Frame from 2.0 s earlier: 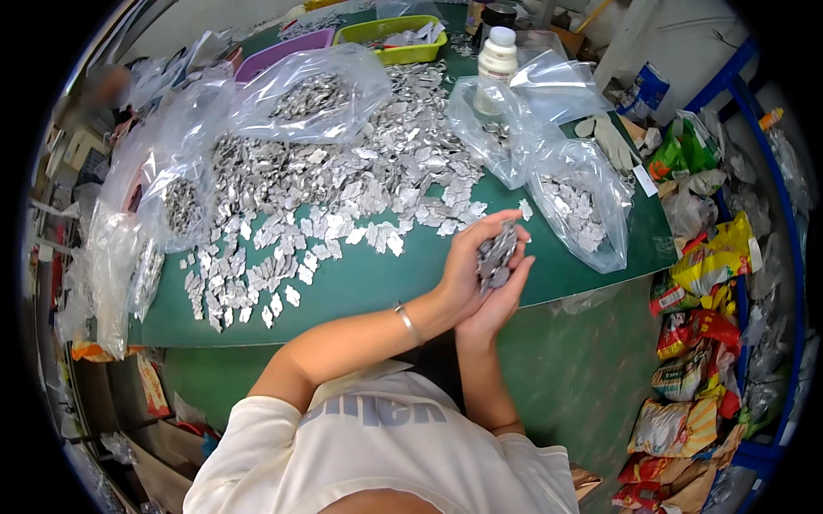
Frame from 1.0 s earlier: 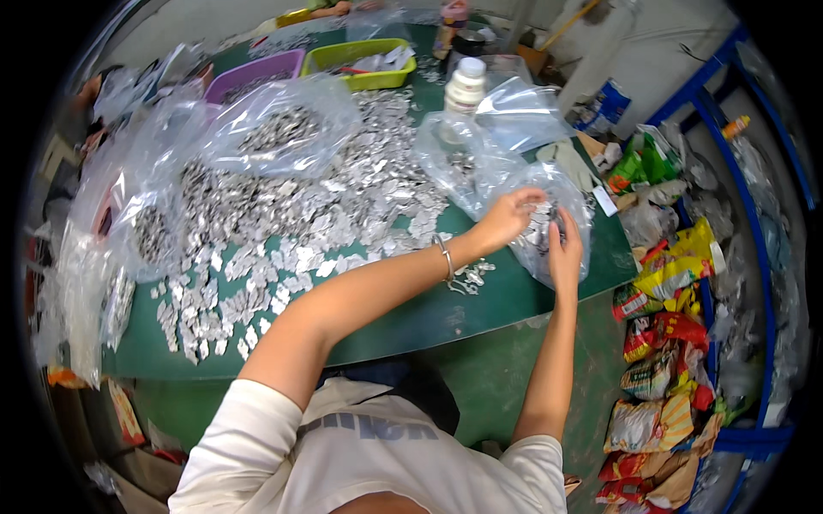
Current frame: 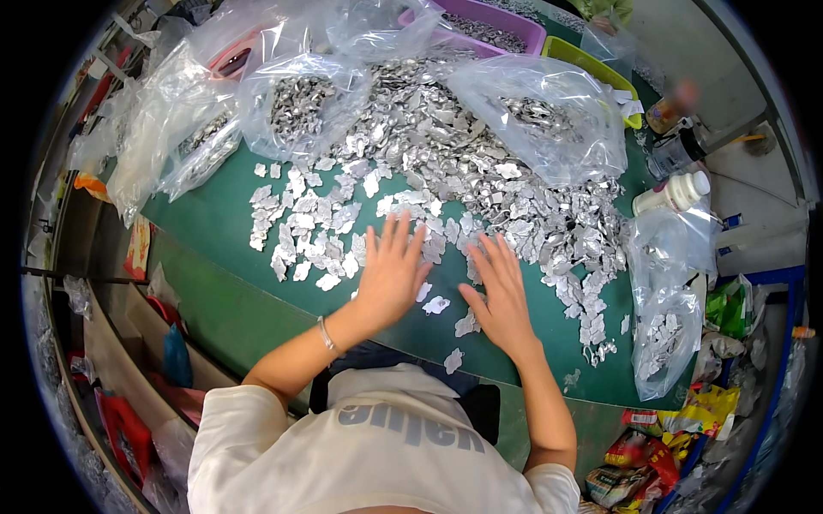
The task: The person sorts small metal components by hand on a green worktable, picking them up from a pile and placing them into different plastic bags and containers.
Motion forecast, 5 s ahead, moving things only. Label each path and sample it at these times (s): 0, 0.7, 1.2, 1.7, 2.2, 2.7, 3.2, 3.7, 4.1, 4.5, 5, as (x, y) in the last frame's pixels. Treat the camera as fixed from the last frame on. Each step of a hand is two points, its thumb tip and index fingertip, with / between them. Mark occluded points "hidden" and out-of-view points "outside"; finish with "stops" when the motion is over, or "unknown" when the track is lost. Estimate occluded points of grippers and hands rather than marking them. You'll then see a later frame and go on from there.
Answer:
handful of flat silver metal pieces: (450, 272) (447, 311) (433, 317) (433, 338) (426, 343) (401, 367) (403, 382) (580, 339) (667, 333) hidden hidden
handful of flat silver metal pieces: hidden hidden hidden hidden hidden hidden hidden hidden hidden (370, 265) (323, 253)
left hand: (424, 274)/(428, 242) (414, 374)/(429, 380) (408, 319)/(456, 369) (416, 324)/(460, 346) (422, 340)/(443, 346) (404, 336)/(433, 352) (411, 354)/(425, 364) (598, 316)/(611, 323) (677, 317)/(685, 311) (536, 346)/(563, 332) (394, 315)/(395, 283)
right hand: (464, 290)/(476, 252) (454, 365)/(481, 299) (429, 357)/(433, 303) (440, 372)/(461, 328) (417, 392)/(425, 355) (397, 389)/(393, 358) (428, 390)/(428, 382) (592, 388)/(598, 359) (676, 339)/(675, 333) (602, 325)/(623, 311) (381, 273)/(368, 246)

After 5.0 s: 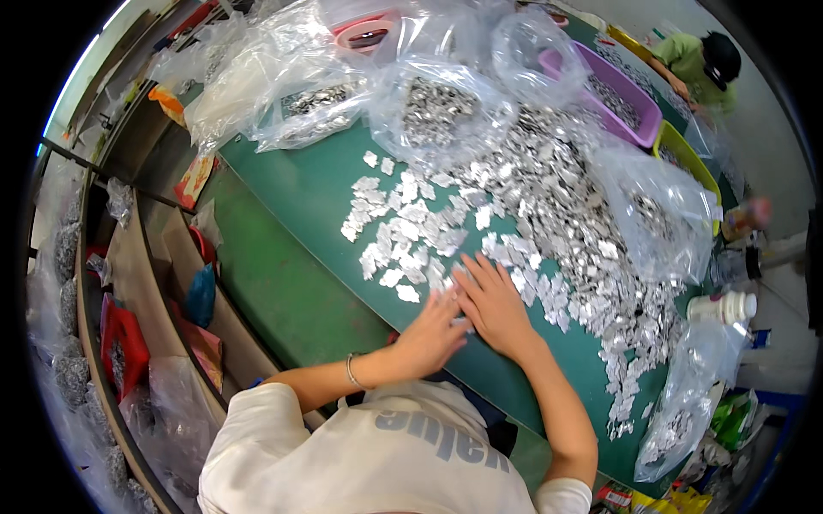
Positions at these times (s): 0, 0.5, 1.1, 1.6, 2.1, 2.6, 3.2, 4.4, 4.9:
handful of flat silver metal pieces: (422, 267) (435, 276) (460, 310) (452, 327) (428, 360) (429, 374) (488, 404) hidden hidden
handful of flat silver metal pieces: hidden hidden hidden hidden hidden hidden hidden (519, 279) (468, 273)
left hand: (459, 342)/(473, 314) (453, 332)/(461, 297) (431, 353)/(442, 338) (439, 340)/(468, 367) (443, 344)/(464, 366) (447, 358)/(462, 372) (494, 372)/(505, 387) (514, 307)/(534, 283) (449, 275)/(460, 247)
right hand: (463, 300)/(460, 272) (461, 313)/(457, 273) (481, 348)/(498, 306) (442, 383)/(453, 350) (429, 349)/(438, 306) (424, 417)/(420, 395) (556, 421)/(575, 412) (559, 358)/(576, 336) (479, 312)/(493, 276)

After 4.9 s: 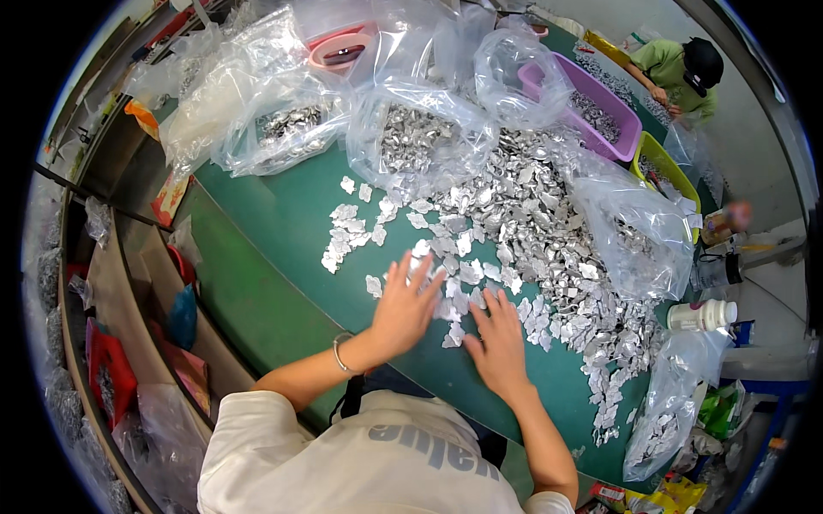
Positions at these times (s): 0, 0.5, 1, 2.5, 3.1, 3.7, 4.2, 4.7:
handful of flat silver metal pieces: (450, 298) (465, 347) (464, 357) (433, 399) (427, 405) (428, 420) (594, 440) (659, 426)
left hand: (431, 300)/(441, 271) (443, 368)/(463, 345) (441, 392)/(462, 412) (432, 369)/(454, 386) (432, 368)/(456, 386) (436, 399)/(452, 407) (610, 423)/(614, 432) (658, 443)/(665, 439)
right hand: (462, 335)/(475, 299) (465, 374)/(483, 330) (467, 392)/(493, 357) (432, 434)/(438, 410) (425, 429)/(433, 395) (445, 431)/(453, 418) (602, 465)/(620, 471) (663, 461)/(657, 460)

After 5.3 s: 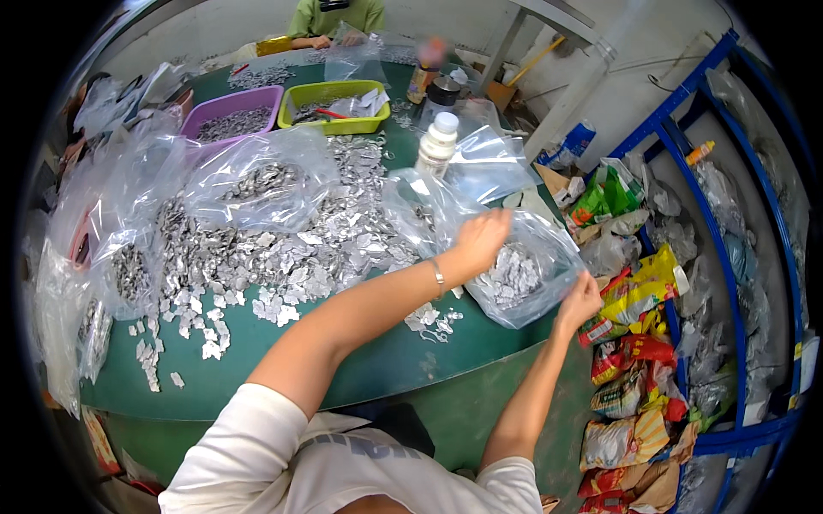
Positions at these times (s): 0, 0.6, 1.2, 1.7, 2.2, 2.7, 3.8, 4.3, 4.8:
clear plastic bag of flat metal pieces: (518, 272) (494, 290) stops
handful of flat silver metal pieces: hidden (204, 339) (192, 351) (213, 369) (221, 377) (208, 385) (278, 433) (280, 434) (272, 440)
left hand: (493, 237)/(509, 209) (297, 324)/(289, 299) (209, 371)/(196, 347) (235, 382)/(224, 354) (273, 411)/(303, 411) (279, 401)/(307, 402) (283, 406)/(311, 411) (285, 408)/(311, 416) (273, 419)/(283, 424)
right hand: (587, 271)/(577, 275) (334, 332)/(327, 315) (214, 354)/(203, 324) (241, 370)/(222, 335) (279, 402)/(255, 365) (263, 422)/(238, 400) (257, 426)/(234, 410) (263, 388)/(241, 359) (317, 412)/(299, 399)

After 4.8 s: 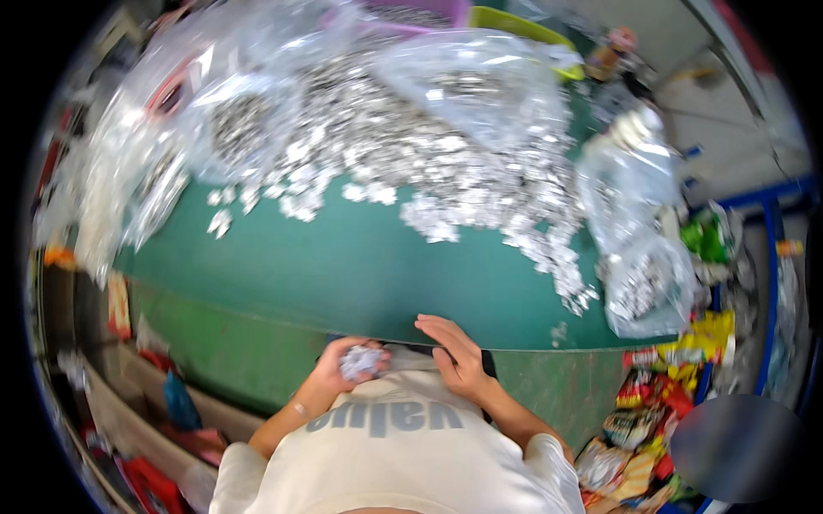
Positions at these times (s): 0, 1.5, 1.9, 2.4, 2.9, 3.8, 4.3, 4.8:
handful of bent silver metal pieces: hidden hidden hidden (364, 150) (417, 198) (423, 160) (511, 232) (421, 282)
left hand: (362, 337)/(374, 346) (316, 203)/(298, 173) (329, 192)/(327, 163) (315, 172)/(301, 148) (305, 186)/(306, 182) (351, 148)/(352, 135) (433, 168)/(431, 138) (423, 245)/(448, 256)
right hand: (435, 348)/(425, 329) (388, 246)/(383, 210) (369, 215)/(367, 185) (358, 171)/(347, 159) (401, 199)/(404, 179) (402, 155)/(409, 145) (528, 206)/(510, 213) (433, 261)/(431, 267)

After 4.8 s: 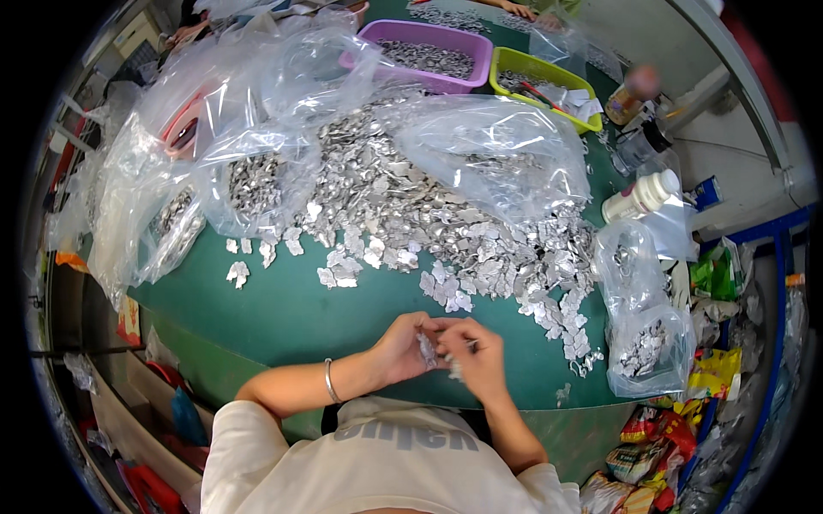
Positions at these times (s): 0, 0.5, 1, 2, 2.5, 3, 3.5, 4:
handful of bent silver metal pieces: (435, 350) (406, 347) (497, 268) (564, 250) (568, 240) (497, 299) (416, 334) (167, 226)
left hand: (438, 313)/(461, 323) (420, 319)/(436, 318) (511, 270)/(522, 255) (565, 257)/(574, 253) (567, 244)/(571, 236) (511, 268)/(526, 282) (402, 308)/(419, 302) (152, 223)/(156, 218)
right hand: (448, 334)/(445, 336) (537, 296)/(544, 288) (559, 280)/(568, 284) (557, 280)/(576, 265) (590, 289)/(588, 281) (568, 277)/(578, 274) (403, 322)/(406, 313) (377, 325)/(374, 324)

